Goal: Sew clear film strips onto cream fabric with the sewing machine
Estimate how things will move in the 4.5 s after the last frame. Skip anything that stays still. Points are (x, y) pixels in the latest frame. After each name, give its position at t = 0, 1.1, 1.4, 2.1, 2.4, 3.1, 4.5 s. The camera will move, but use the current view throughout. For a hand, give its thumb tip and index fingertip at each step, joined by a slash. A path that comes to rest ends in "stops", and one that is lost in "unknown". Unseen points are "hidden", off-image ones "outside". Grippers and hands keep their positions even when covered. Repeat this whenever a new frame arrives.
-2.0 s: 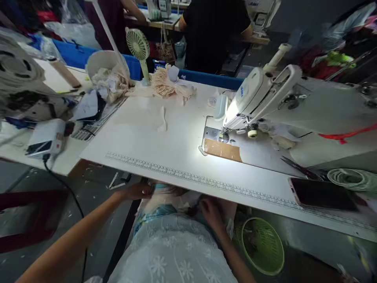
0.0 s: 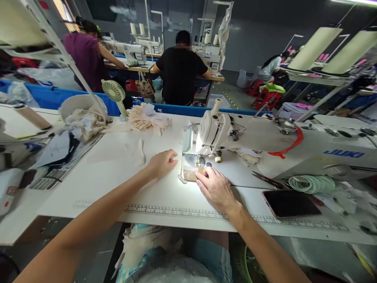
sheer cream fabric piece: (118, 128) (118, 129) (114, 131) (138, 180) (143, 179) (174, 177) (174, 180)
left hand: (175, 160)/(176, 158) (121, 131)/(122, 130) (117, 129)/(116, 130) (161, 176)/(161, 172) (163, 175)/(150, 176) (195, 168)/(191, 170) (195, 168)/(196, 171)

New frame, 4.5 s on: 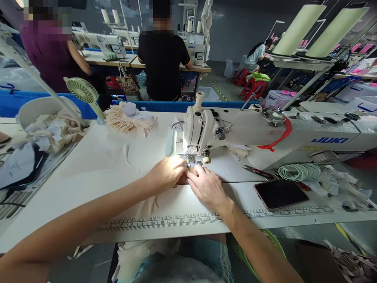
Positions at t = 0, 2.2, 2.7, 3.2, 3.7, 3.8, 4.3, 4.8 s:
sheer cream fabric piece: (154, 194) (149, 192) (154, 209) (148, 208) (128, 206) (126, 209) (117, 195) (115, 195)
left hand: (183, 171)/(185, 173) (174, 161)/(174, 165) (163, 178)/(159, 183) (136, 178)/(136, 183) (135, 186)/(134, 190) (132, 189)/(131, 195) (129, 171)/(134, 171) (128, 169)/(136, 166)
right hand: (190, 178)/(189, 176) (199, 165)/(198, 172) (169, 174)/(173, 167) (165, 176)/(160, 172) (175, 187)/(170, 187) (175, 189)/(175, 195) (194, 175)/(195, 179) (190, 185)/(183, 181)

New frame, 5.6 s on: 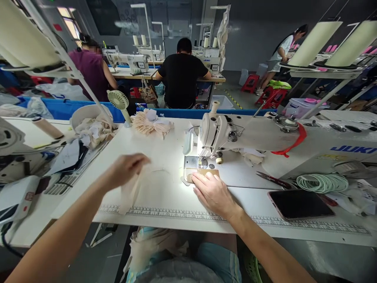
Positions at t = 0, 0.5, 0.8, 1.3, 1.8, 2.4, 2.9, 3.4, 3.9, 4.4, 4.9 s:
sheer cream fabric piece: (139, 187) (156, 178) (154, 175) (152, 175) (150, 174) (147, 175) (147, 175) (147, 174) (146, 175) (168, 174) (165, 263)
left hand: (147, 159)/(146, 164) (181, 167)/(180, 170) (195, 169)/(193, 171) (193, 169)/(192, 171) (194, 170)/(196, 174) (195, 176)/(198, 176) (197, 174)/(201, 173) (196, 174)/(200, 173) (196, 171)/(199, 171) (179, 158)/(178, 157) (114, 240)/(106, 246)
right hand: (196, 186)/(193, 180) (196, 186)/(194, 178) (198, 185)/(194, 178) (206, 180)/(200, 176) (202, 181)/(198, 176) (213, 174)/(205, 169) (213, 174)/(207, 172) (214, 160)/(215, 170) (213, 160)/(215, 171) (170, 208)/(174, 177) (191, 250)/(190, 254)

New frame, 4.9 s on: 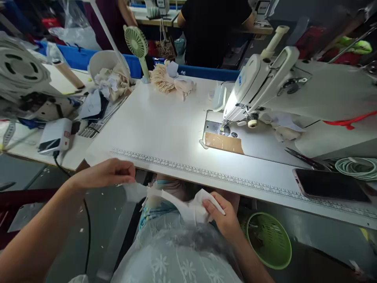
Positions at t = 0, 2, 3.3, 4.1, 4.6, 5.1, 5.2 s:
smartphone in a pink case: (332, 186) (207, 166) (215, 172) (214, 169) stops
left hand: (138, 178)/(131, 182) (225, 152)/(239, 161) (219, 148)/(242, 159) (212, 145)/(235, 156) (212, 146)/(236, 156) (212, 144)/(234, 153) (211, 145)/(233, 153)
right hand: (203, 199)/(200, 202) (261, 214)/(260, 197) (250, 144)/(245, 160) (222, 161)/(225, 152) (229, 161)/(225, 154) (211, 169)/(227, 149) (212, 168)/(226, 150)

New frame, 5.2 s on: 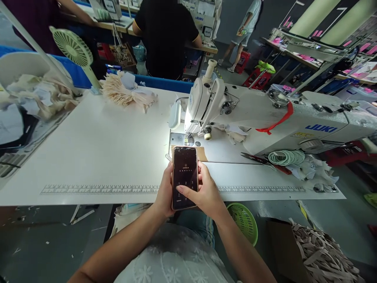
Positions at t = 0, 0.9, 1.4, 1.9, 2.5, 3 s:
right hand: (179, 186)/(191, 162) (196, 178)/(190, 165) (197, 176)/(190, 170) (198, 202)/(193, 198) (177, 204)/(184, 199) (186, 208)/(183, 209)

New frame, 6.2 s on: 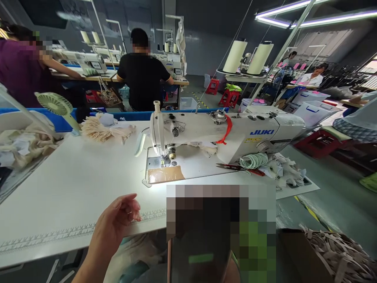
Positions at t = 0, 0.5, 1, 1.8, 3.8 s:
smartphone in a pink case: hidden (222, 203) (225, 191) stops
left hand: (124, 200)/(134, 196) (127, 201)/(133, 198) (129, 202)/(134, 198) (82, 220)/(86, 214) unknown

